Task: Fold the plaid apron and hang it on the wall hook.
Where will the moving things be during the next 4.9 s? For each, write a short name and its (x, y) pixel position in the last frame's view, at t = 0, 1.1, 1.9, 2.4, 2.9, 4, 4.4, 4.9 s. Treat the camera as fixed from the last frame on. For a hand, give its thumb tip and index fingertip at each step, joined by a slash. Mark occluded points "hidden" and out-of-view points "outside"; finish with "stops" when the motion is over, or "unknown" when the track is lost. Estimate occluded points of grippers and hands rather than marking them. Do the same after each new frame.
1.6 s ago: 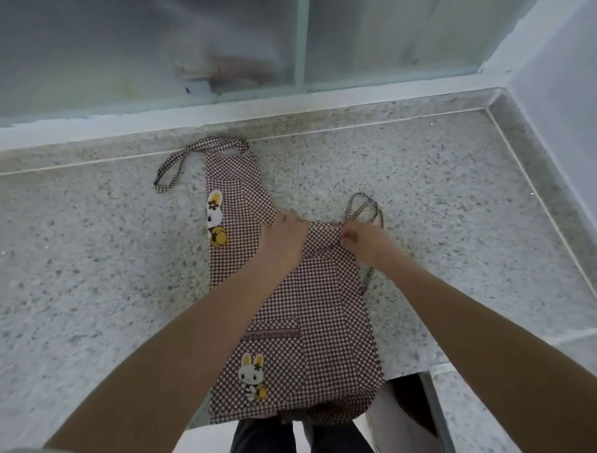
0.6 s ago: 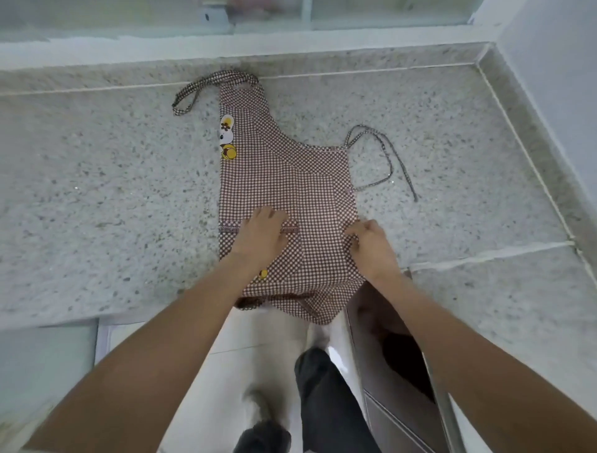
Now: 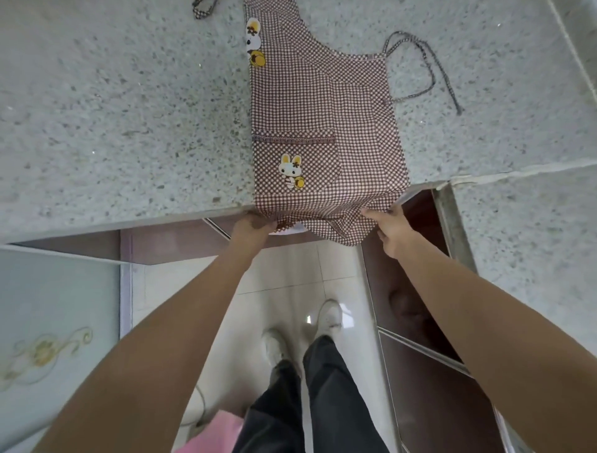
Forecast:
red plaid apron: (317, 131) (326, 157) (336, 189) (337, 201) (342, 205) (329, 73) (316, 27) (312, 60)
left hand: (274, 220)/(267, 222) (303, 248)/(296, 234) (279, 309)/(265, 302) (247, 309)/(280, 309) (271, 306)/(271, 297) outside outside outside
right hand: (360, 211)/(378, 203) (375, 269)/(371, 253) (412, 287)/(411, 268) (429, 286)/(423, 280) (453, 269)/(452, 266) (427, 5)/(428, 1) outside outside

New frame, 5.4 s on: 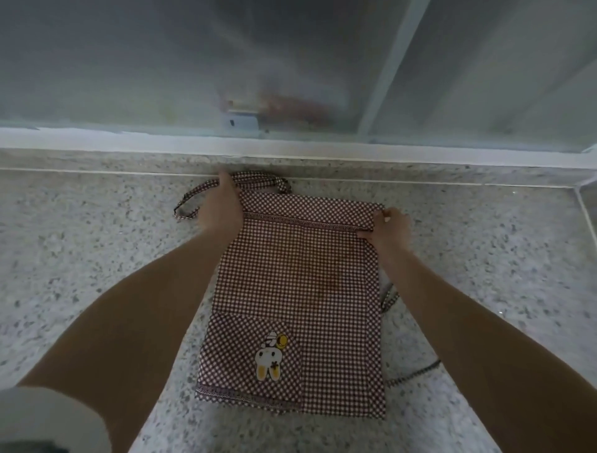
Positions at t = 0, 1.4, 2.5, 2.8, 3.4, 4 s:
red plaid apron: (298, 299) (287, 310) (342, 310) (348, 312) (341, 308) (342, 306)
left hand: (229, 185)/(222, 178) (235, 379)/(228, 356) (383, 361)/(381, 303) (389, 357)/(371, 317) (345, 404)/(327, 327) (342, 410)/(323, 316)
right hand: (377, 210)/(378, 214) (284, 397)/(288, 309) (401, 318)/(372, 315) (387, 322)/(367, 321) (366, 317)/(377, 288) (363, 390)/(365, 304)

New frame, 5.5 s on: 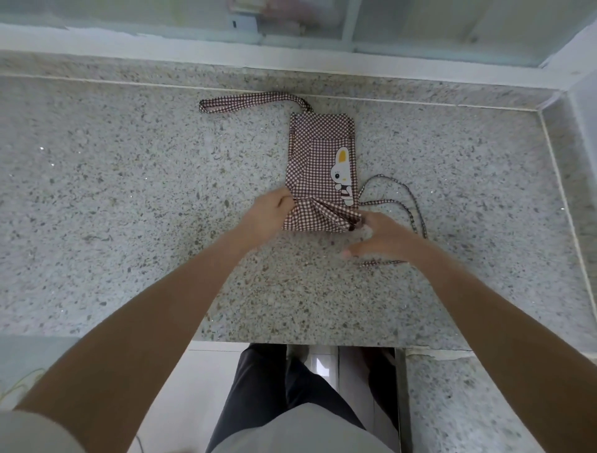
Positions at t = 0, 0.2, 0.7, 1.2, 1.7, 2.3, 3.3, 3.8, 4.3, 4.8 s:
red plaid apron: (322, 177) (323, 174) (320, 155) (324, 148) (322, 148) (327, 151) (319, 131) (317, 138) (319, 139) (322, 144)
left hand: (290, 196)/(296, 206) (287, 152)/(299, 165) (288, 136)/(289, 133) (297, 141)/(305, 118) (295, 147)/(291, 117) (321, 181)/(323, 125) (302, 133)/(295, 137) (287, 114)/(283, 123) (294, 121)/(294, 100) (318, 154)/(314, 136)
right hand: (339, 249)/(337, 218) (348, 197)/(344, 196) (337, 176)/(340, 164) (349, 159)/(358, 139) (338, 153)/(353, 129) (327, 178)/(346, 123) (329, 126)/(332, 142) (340, 130)/(342, 141) (341, 133)/(345, 147) (364, 137)/(368, 143)

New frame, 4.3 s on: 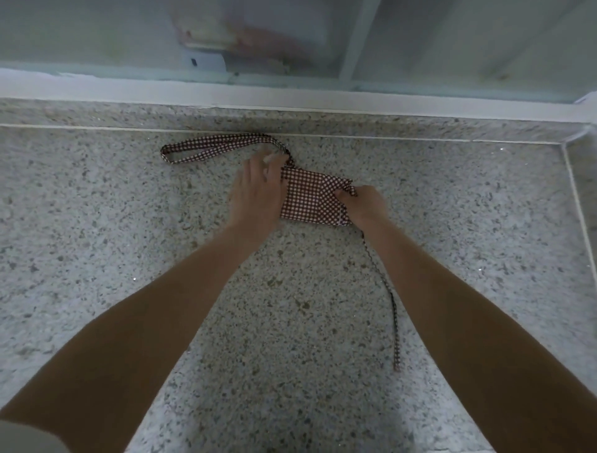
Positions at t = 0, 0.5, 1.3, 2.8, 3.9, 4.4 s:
red plaid apron: (312, 196) (317, 198) (302, 198) (334, 198) (311, 188) (348, 206)
left hand: (281, 180)/(280, 154) (313, 215)/(306, 187) (275, 190)/(277, 169) (343, 195)/(320, 193) (315, 200)/(300, 195) (331, 213)/(325, 201)
right hand: (339, 186)/(343, 199) (367, 190)/(372, 196) (321, 210)/(316, 172) (343, 184)/(347, 183) (342, 204)/(350, 205) (327, 192)/(321, 182)

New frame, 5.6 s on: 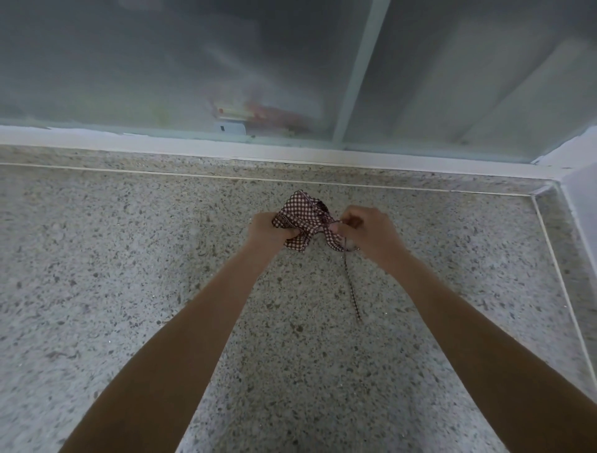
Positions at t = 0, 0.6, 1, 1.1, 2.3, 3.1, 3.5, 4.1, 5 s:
red plaid apron: (305, 220) (313, 216) (306, 212) (305, 213) (318, 223) (330, 232) (322, 224) (317, 232) (289, 244)
left hand: (298, 233)/(294, 231) (307, 232)/(308, 227) (295, 231)/(298, 227) (292, 234)/(296, 229) (317, 237)/(312, 222) (300, 221)/(313, 222) (321, 245)/(307, 227) (278, 215)/(279, 207) (279, 242)/(276, 248)
right hand: (331, 224)/(339, 230) (330, 248)/(329, 253) (336, 230)/(332, 231) (335, 229)/(332, 232) (322, 227)/(319, 226) (331, 234)/(331, 234) (317, 236)/(313, 240) (316, 240)/(318, 236) (300, 258)/(311, 268)

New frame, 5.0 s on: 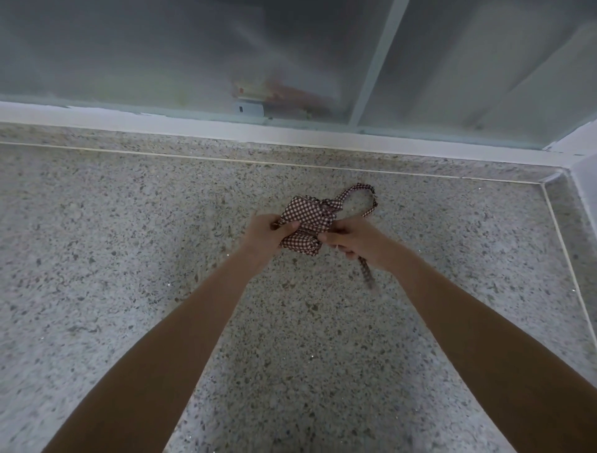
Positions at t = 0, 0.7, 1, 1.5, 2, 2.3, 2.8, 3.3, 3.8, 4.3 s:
red plaid apron: (307, 223) (290, 240) (291, 241) (291, 242) (290, 246) (290, 250) stops
left hand: (297, 221)/(294, 227) (304, 250)/(307, 249) (303, 249)/(303, 249) (309, 250)/(305, 249) (295, 248)/(300, 246) (288, 243)/(303, 246) (281, 244)/(298, 240) (282, 244)/(298, 242) (297, 246)/(296, 247) (282, 236)/(281, 242)
right hand: (318, 236)/(328, 246) (318, 247)/(316, 253) (333, 243)/(318, 242) (312, 247)/(307, 245) (302, 247)/(297, 250) (307, 245)/(305, 240) (305, 245)/(306, 246) (309, 245)/(309, 245) (305, 246)/(306, 246) (318, 246)/(318, 246)

